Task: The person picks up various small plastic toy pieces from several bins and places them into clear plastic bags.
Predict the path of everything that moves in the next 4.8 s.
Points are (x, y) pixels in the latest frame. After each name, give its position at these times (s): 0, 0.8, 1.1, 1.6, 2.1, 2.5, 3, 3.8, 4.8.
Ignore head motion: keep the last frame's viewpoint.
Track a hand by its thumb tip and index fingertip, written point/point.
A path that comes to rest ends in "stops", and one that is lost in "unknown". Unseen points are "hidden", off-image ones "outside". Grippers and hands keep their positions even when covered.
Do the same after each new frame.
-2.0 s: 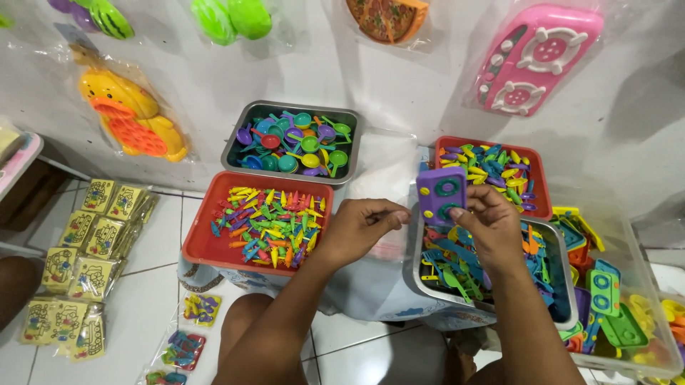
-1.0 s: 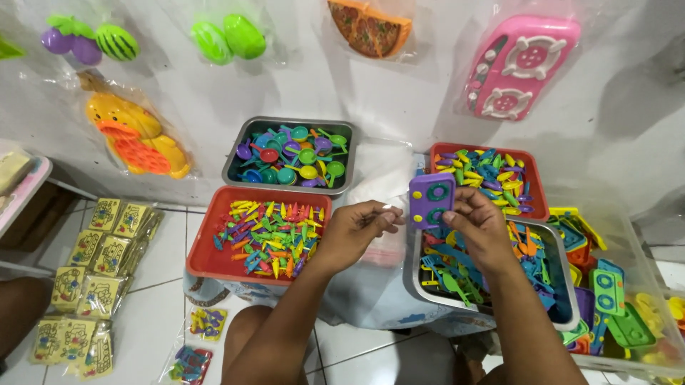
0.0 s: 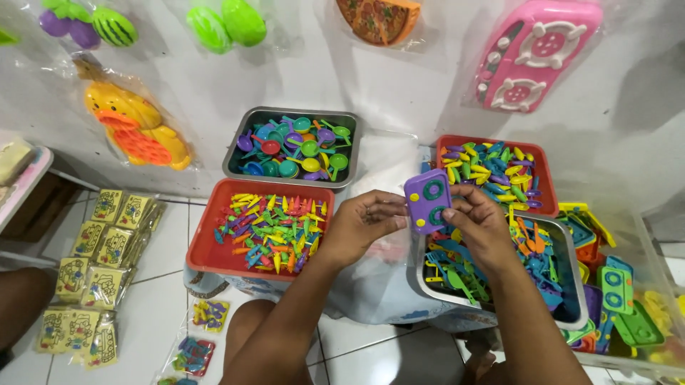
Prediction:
purple toy stove: (428, 201) (422, 206) (422, 207) (414, 210) stops
clear plastic bag: (387, 248) (379, 259) (375, 257) (381, 259) (385, 257) (380, 258) (382, 251) (390, 249) (395, 248)
left hand: (404, 224)/(406, 197) (403, 217)/(399, 189) (402, 217)/(397, 189) (401, 213)/(392, 193) (395, 218)/(391, 191) (398, 218)/(392, 190) (396, 220)/(399, 194) (403, 215)/(402, 191) (400, 209)/(398, 190)
right hand: (445, 212)/(444, 190) (437, 218)/(437, 198) (438, 220)/(438, 199) (430, 220)/(430, 199) (433, 221)/(433, 198) (427, 223)/(429, 201) (424, 219)/(432, 198) (424, 235)/(430, 200) (439, 209)/(432, 196)

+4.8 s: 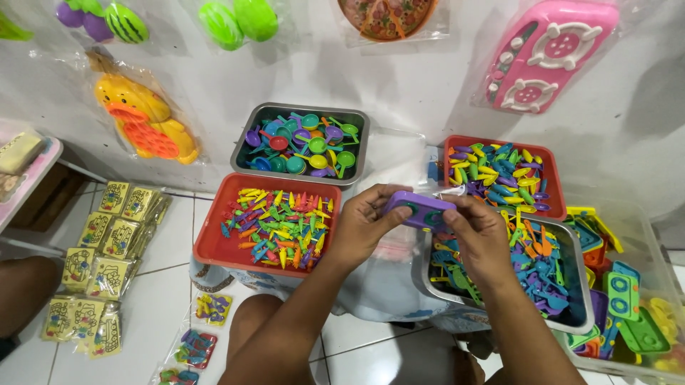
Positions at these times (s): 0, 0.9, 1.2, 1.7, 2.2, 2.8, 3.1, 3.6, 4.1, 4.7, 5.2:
purple toy stove: (421, 212) (413, 231) (404, 233) (416, 219) (420, 224) (415, 216) (409, 219) (406, 221) (412, 223) (404, 231) (413, 220)
clear plastic bag: (401, 248) (400, 251) (399, 243) (427, 211) (426, 217) (426, 206) (420, 211) (423, 198) (426, 198) (425, 201) (479, 181)
left hand: (408, 210)/(406, 190) (403, 213)/(416, 201) (395, 202)/(404, 190) (407, 232)/(410, 209) (415, 228)/(418, 210) (409, 215)/(414, 198) (409, 217)/(414, 206) (406, 212)/(410, 200) (409, 213)/(406, 191) (409, 211)/(409, 188) (411, 225)/(413, 201)
right hand: (447, 211)/(441, 198) (436, 219)/(433, 207) (411, 261)/(413, 211) (442, 214)/(442, 203) (446, 218)/(446, 218) (434, 220)/(437, 210) (437, 218)/(437, 214) (430, 222)/(434, 217) (425, 227)/(428, 218) (423, 228)/(427, 220) (440, 216)/(443, 207)

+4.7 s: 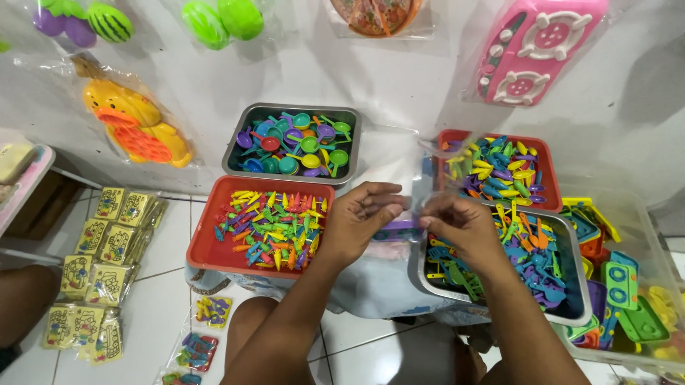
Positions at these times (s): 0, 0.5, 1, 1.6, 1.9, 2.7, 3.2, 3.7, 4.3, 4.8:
purple toy stove: (397, 229) (406, 217) (405, 228) (406, 225) (410, 222) (404, 239) (396, 255) (373, 286) (377, 263) (368, 252)
clear plastic bag: (417, 198) (470, 176) (465, 188) (445, 175) (411, 196) (406, 211) (408, 222) (412, 219) (384, 207) (376, 196)
left hand: (400, 209)/(400, 186) (403, 223)/(405, 198) (406, 228)/(411, 202) (405, 218)/(409, 203) (400, 213)/(404, 204) (400, 226)/(403, 196) (395, 243)/(402, 212) (383, 263)/(395, 232) (379, 199)/(383, 189) (363, 176)/(370, 170)
right hand: (417, 225)/(420, 216) (433, 213)/(436, 203) (428, 221)/(436, 189) (445, 204)/(445, 185) (424, 214)/(424, 207) (426, 219)/(423, 205) (425, 205)/(415, 195) (436, 197)/(438, 182) (395, 222)/(400, 184) (443, 213)/(447, 184)

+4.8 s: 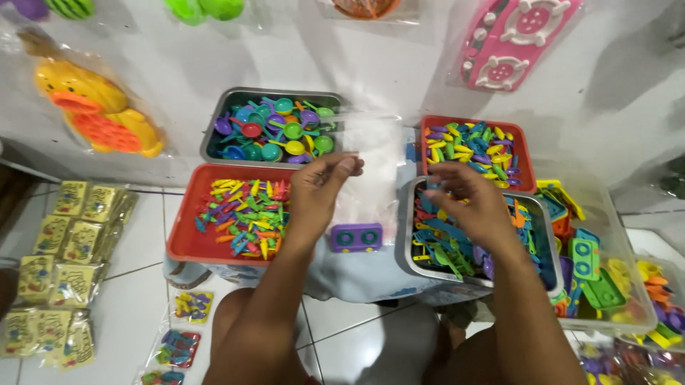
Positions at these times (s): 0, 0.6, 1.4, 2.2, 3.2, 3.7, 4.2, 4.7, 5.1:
purple toy stove: (356, 237) (361, 227) (369, 229) (370, 236) (375, 239) (358, 244) (350, 244) stops
clear plastic bag: (364, 182) (372, 178) (378, 185) (378, 195) (384, 209) (372, 213) (360, 208) (365, 208) (358, 206)
blue toy utensil set: hidden (461, 230) (434, 193) (403, 180) (466, 180) (422, 167) (410, 174) (405, 179) (386, 174)
left hand: (350, 162)/(357, 155) (366, 157)/(369, 153) (388, 177)/(395, 172) (388, 184)/(386, 173) (394, 190)/(402, 186) (392, 192)/(395, 185) (380, 189)/(385, 180) (386, 195)/(389, 182) (373, 181)/(378, 173)
right hand: (427, 197)/(431, 168) (459, 250)/(463, 228) (439, 207)/(450, 187) (405, 193)/(422, 159) (483, 162)/(488, 156) (426, 153)/(436, 144) (422, 162)/(424, 146) (406, 171)/(404, 161) (389, 170)/(381, 135)

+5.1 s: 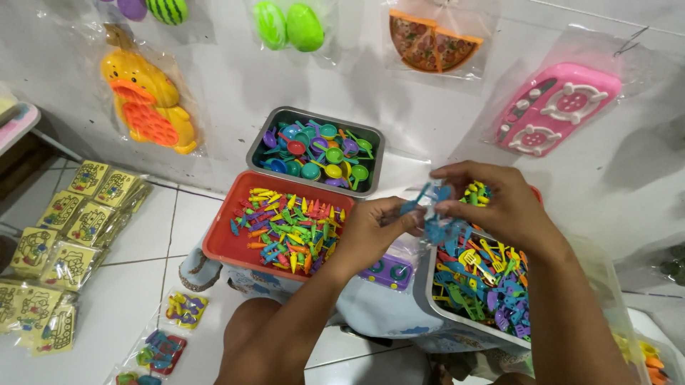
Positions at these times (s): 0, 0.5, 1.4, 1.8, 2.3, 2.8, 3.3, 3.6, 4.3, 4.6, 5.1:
purple toy stove: (386, 272) (388, 266) (401, 266) (402, 269) (401, 273) (401, 272) (399, 271) (399, 271) (392, 268) (395, 268) (400, 268)
clear plastic bag: (402, 237) (406, 237) (420, 236) (425, 238) (427, 242) (424, 241) (423, 238) (421, 237) (415, 242) (417, 241) (419, 238)
blue toy utensil set: (433, 213) (436, 214) (439, 225) (449, 225) (457, 224) (453, 228) (453, 227) (447, 228) (436, 230) (440, 230) (427, 240)
left hand: (422, 217)/(426, 210) (421, 216)/(427, 213) (428, 220)/(431, 217) (436, 248)/(438, 239) (431, 258)/(433, 238) (429, 258)/(431, 235) (426, 251)/(430, 229) (430, 250)/(432, 228) (424, 226)/(432, 218) (423, 221)/(431, 213) (427, 217)/(435, 212)
right hand: (437, 209)/(435, 177) (456, 216)/(459, 205) (459, 239)/(469, 226) (480, 219)/(478, 222) (490, 219)/(488, 220) (479, 219)/(477, 224) (486, 220)/(484, 225) (471, 225)/(470, 228) (456, 234)/(455, 226) (454, 238)/(459, 223) (436, 252)/(477, 202)

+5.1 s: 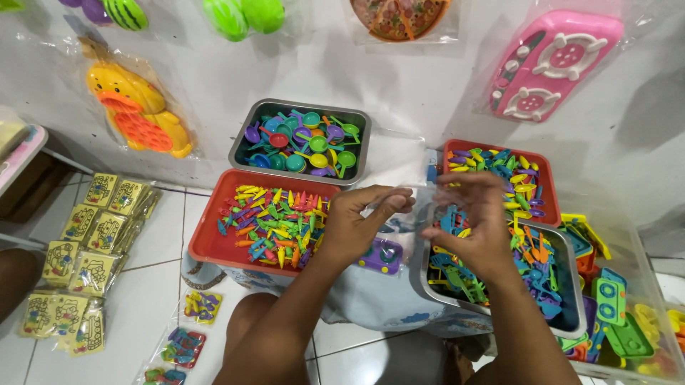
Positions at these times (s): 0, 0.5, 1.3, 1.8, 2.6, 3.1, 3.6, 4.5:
purple toy stove: (380, 256) (397, 248) (409, 257) (404, 256) (410, 251) (413, 243) (412, 242) (407, 230)
clear plastic bag: (398, 222) (426, 207) (454, 211) (455, 214) (460, 212) (470, 207) (474, 205) (467, 202)
blue toy utensil set: (407, 224) (411, 228) (435, 229) (444, 234) (444, 226) (445, 221) (440, 214) (435, 214)
left hand: (404, 200)/(413, 193) (407, 246)/(399, 180) (407, 244)/(414, 212) (415, 231)/(409, 217) (412, 218)/(414, 212) (416, 214)/(418, 208) (426, 243)/(423, 218) (415, 236)/(414, 211)
right hand: (419, 235)/(461, 178) (440, 212)/(443, 203) (441, 215)/(444, 207) (447, 209)/(449, 212) (436, 216)/(433, 193) (427, 217)/(430, 201) (434, 208)/(444, 188) (426, 212)/(437, 194)

